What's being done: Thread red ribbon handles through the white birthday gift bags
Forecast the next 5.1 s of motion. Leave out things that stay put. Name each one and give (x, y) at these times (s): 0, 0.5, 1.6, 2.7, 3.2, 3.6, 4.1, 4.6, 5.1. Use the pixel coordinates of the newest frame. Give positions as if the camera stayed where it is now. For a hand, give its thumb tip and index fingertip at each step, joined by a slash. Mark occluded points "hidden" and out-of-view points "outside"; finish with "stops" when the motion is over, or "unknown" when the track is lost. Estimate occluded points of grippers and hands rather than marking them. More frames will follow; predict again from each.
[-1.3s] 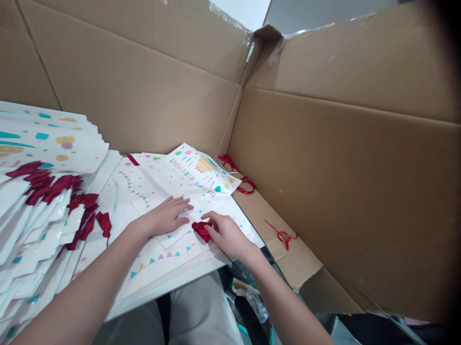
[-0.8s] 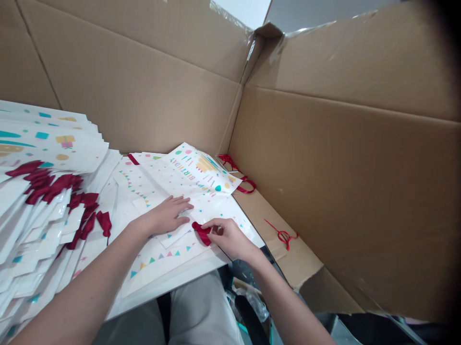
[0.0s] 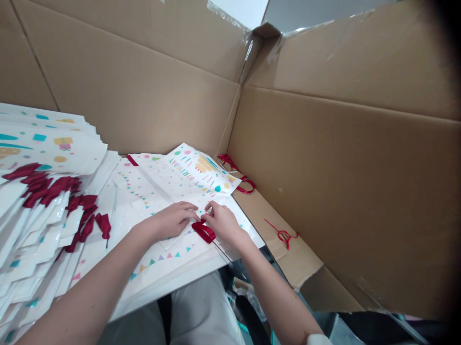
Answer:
white birthday gift bag: (185, 190) (185, 190) (186, 189) (186, 188) (179, 188) (204, 198) (198, 198) (191, 203) (193, 205)
red ribbon handle: (204, 231) (204, 230) (197, 225) (209, 219) (219, 214) (233, 212) (248, 210) (246, 202) (245, 202)
left hand: (189, 220)/(200, 223) (190, 220)/(201, 223) (187, 219)/(200, 224) (189, 219)/(201, 205) (197, 215)/(203, 203) (188, 198)/(190, 194) (150, 193)/(155, 190) (155, 192)/(152, 188) (148, 187)/(157, 176)
right hand: (206, 216)/(206, 213) (244, 281)/(236, 271) (207, 230)/(204, 227) (203, 236)/(201, 234) (214, 219)/(211, 232) unknown

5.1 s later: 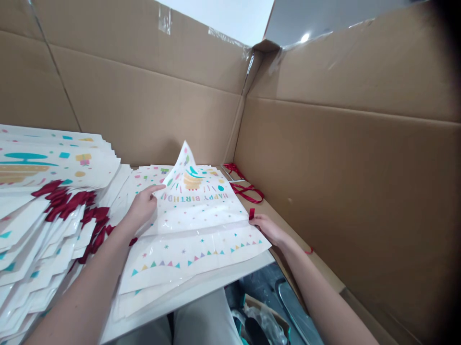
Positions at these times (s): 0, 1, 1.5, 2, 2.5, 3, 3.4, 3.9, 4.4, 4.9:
white birthday gift bag: (198, 217) (202, 192) stops
red ribbon handle: (252, 214) (245, 201) (247, 199) (248, 196) stops
left hand: (155, 199)/(165, 187) (172, 213)/(179, 210) (174, 213)/(179, 211) (152, 203)/(154, 201) (153, 204)/(156, 205) (154, 203)/(156, 205) (154, 204)/(157, 205) (155, 202)/(156, 205) (155, 204)/(156, 204) (154, 206)/(155, 208)
right hand: (248, 223)/(247, 223) (240, 208)/(247, 208) (241, 208)/(248, 207) (244, 207)/(245, 201) (245, 208)/(245, 201) (246, 206)/(248, 202) (246, 204)/(249, 202) (245, 208)/(247, 201) (247, 202)/(251, 203) (247, 205)/(250, 203)

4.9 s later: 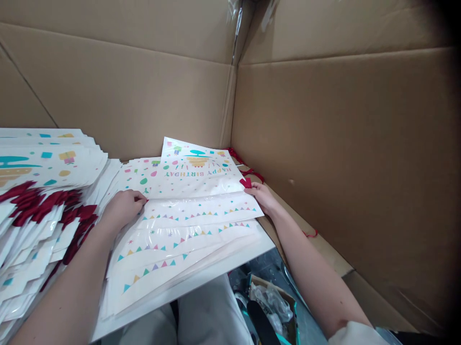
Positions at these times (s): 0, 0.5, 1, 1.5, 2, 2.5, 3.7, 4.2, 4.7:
left hand: (143, 202)/(146, 204) (145, 202)/(146, 204) (141, 203)/(142, 206) (143, 208)/(148, 208) (139, 211)/(145, 210) (141, 201)/(143, 205) (90, 175)/(84, 175) unknown

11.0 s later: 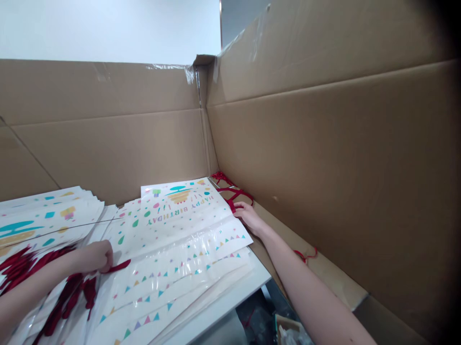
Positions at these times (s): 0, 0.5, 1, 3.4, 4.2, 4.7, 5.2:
white birthday gift bag: (180, 235) (176, 240) (176, 241) outside stops
red ribbon handle: (232, 207) (227, 212) (226, 212) (41, 252) hidden hidden hidden
thin metal threading rod: (58, 231) (58, 231) (58, 231) (58, 231) (85, 224) (196, 227) (241, 232)
left hand: (104, 264)/(107, 263) (128, 256)/(128, 248) unknown
right hand: (234, 216)/(234, 207) (228, 219)/(227, 210) (227, 222)/(225, 210) (235, 208)/(239, 208) (234, 208)/(238, 209) (227, 212)/(226, 215) (229, 212)/(226, 206)

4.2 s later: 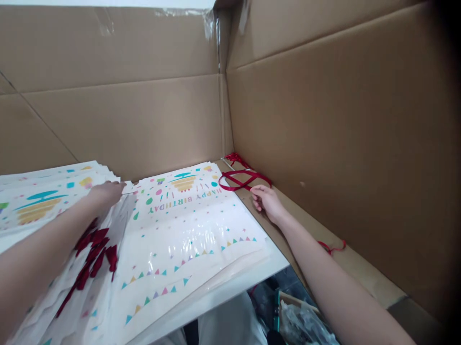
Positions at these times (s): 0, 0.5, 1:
thin metal threading rod: (101, 196) (211, 206) (259, 215)
left hand: (118, 186)/(121, 186) (240, 230)/(239, 232) (251, 223)/(259, 222)
right hand: (251, 190)/(254, 191) (244, 194)/(241, 197) (246, 194)/(241, 187)

